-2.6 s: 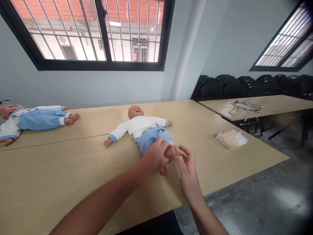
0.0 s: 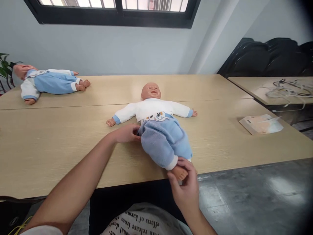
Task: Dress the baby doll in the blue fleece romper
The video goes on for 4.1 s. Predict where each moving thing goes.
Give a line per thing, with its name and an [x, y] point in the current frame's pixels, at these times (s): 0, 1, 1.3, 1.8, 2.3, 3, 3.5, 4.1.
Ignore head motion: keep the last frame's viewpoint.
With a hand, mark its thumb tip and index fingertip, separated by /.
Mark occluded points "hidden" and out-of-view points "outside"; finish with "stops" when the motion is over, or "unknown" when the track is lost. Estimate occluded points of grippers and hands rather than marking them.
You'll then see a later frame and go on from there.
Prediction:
baby doll in white top: [156, 119] [153, 119] [154, 119] [150, 119] [145, 121] [142, 126] [142, 130] [142, 126]
blue fleece romper: [163, 137] [158, 134] [157, 133] [146, 135] [137, 136] [130, 141] [131, 144] [134, 137]
left hand: [147, 139]/[147, 135] [137, 118]/[132, 116] [147, 141]/[136, 127] [139, 161]/[130, 143] [120, 171]/[113, 151] [94, 176]/[99, 160] [95, 177]/[100, 158] [95, 184]/[101, 164]
right hand: [172, 170]/[177, 163] [151, 181]/[154, 180] [139, 179]/[134, 176] [160, 139]/[160, 132] [164, 129]/[158, 131] [162, 135]/[165, 130] [145, 149]/[145, 148] [160, 134]/[161, 133]

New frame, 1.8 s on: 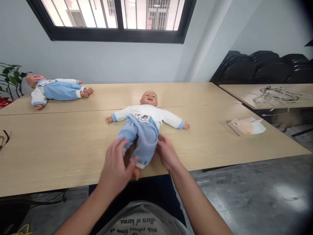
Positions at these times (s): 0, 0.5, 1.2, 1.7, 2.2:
baby doll in white top: [145, 121] [141, 122] [138, 127] stops
blue fleece romper: [143, 136] [135, 136] [128, 141] [129, 143] [132, 138]
left hand: [136, 157]/[128, 141] [119, 165]/[113, 149] [97, 168]/[100, 157] [98, 168]/[102, 154] [98, 174]/[102, 159]
right hand: [155, 138]/[155, 133] [157, 129]/[153, 132] [157, 135]/[159, 131] [142, 146]/[142, 147] [155, 134]/[156, 134]

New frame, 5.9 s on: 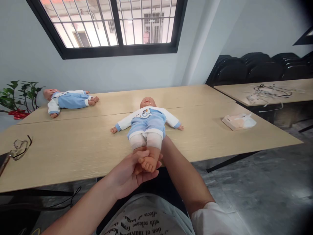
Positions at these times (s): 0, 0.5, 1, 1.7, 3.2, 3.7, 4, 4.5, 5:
blue fleece romper: hidden hidden [148, 129] [145, 123] [146, 124] [147, 123] [147, 124] [146, 123] [150, 127]
left hand: [149, 152]/[152, 148] [150, 150]/[154, 148] [152, 157]/[150, 165] [139, 144]/[135, 136] [135, 147]/[137, 146] [148, 159]/[150, 146] [147, 158]/[150, 148] [137, 136]/[139, 132] [135, 120]/[133, 121]

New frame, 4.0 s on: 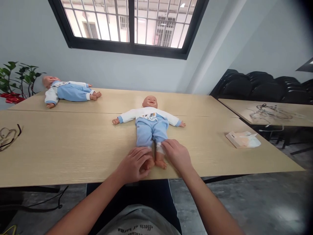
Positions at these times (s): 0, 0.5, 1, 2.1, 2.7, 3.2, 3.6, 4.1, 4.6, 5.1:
baby doll in white top: [152, 120] [150, 120] [151, 122] [157, 116] [156, 113] [154, 115] [152, 117] [153, 117] [153, 117] [154, 122]
blue fleece romper: [152, 130] [151, 129] [153, 133] [162, 136] [162, 136] [159, 132] [157, 130] stops
left hand: [148, 168]/[153, 158] [140, 142]/[142, 138] [138, 123]/[136, 123] [143, 119]/[142, 117] [146, 119]/[145, 118] [144, 121]/[144, 118] [139, 119]/[141, 116] [137, 120]/[143, 116] [137, 117]/[136, 115] [136, 117]/[134, 116]
right hand: [164, 145]/[163, 147] [158, 137]/[157, 138] [130, 118]/[127, 116] [147, 100]/[148, 95] [144, 103]/[145, 95] [141, 104]/[142, 98] [140, 105]/[140, 99] [142, 103]/[142, 95] [146, 109]/[137, 103] [148, 113]/[141, 116]

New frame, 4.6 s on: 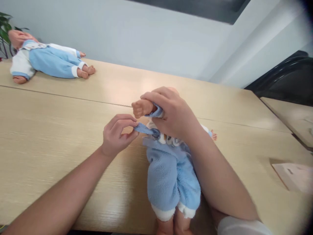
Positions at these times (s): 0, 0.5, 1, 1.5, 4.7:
baby doll in white top: [169, 144] [168, 146] [163, 148] [163, 147] [159, 137]
blue fleece romper: [173, 170] [170, 165] [165, 165] [164, 165] [160, 158]
left hand: [137, 125]/[135, 125] [136, 126]/[132, 123] [134, 120]/[132, 119] [138, 132]/[144, 120] [114, 112]/[119, 107]
right hand: [156, 113]/[140, 101] [159, 120]/[146, 124] [136, 121]/[143, 130] [140, 109]/[147, 116] [148, 111]/[156, 113]

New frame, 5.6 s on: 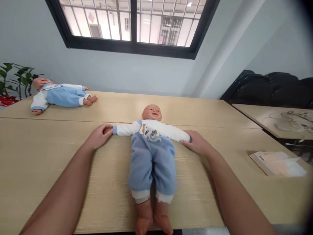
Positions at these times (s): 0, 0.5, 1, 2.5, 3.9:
baby doll in white top: [152, 141] [149, 142] [148, 142] [150, 145] [157, 146]
blue fleece romper: [153, 159] [146, 161] [142, 164] [145, 171] [149, 168]
left hand: [113, 130]/[113, 127] [164, 136]/[162, 133] [151, 139]/[152, 133] [159, 131]/[159, 132] [172, 138]/[171, 135]
right hand: [180, 140]/[180, 133] [188, 141]/[187, 132] [187, 128]/[187, 124] [187, 130]/[193, 121] [176, 132]/[171, 133]

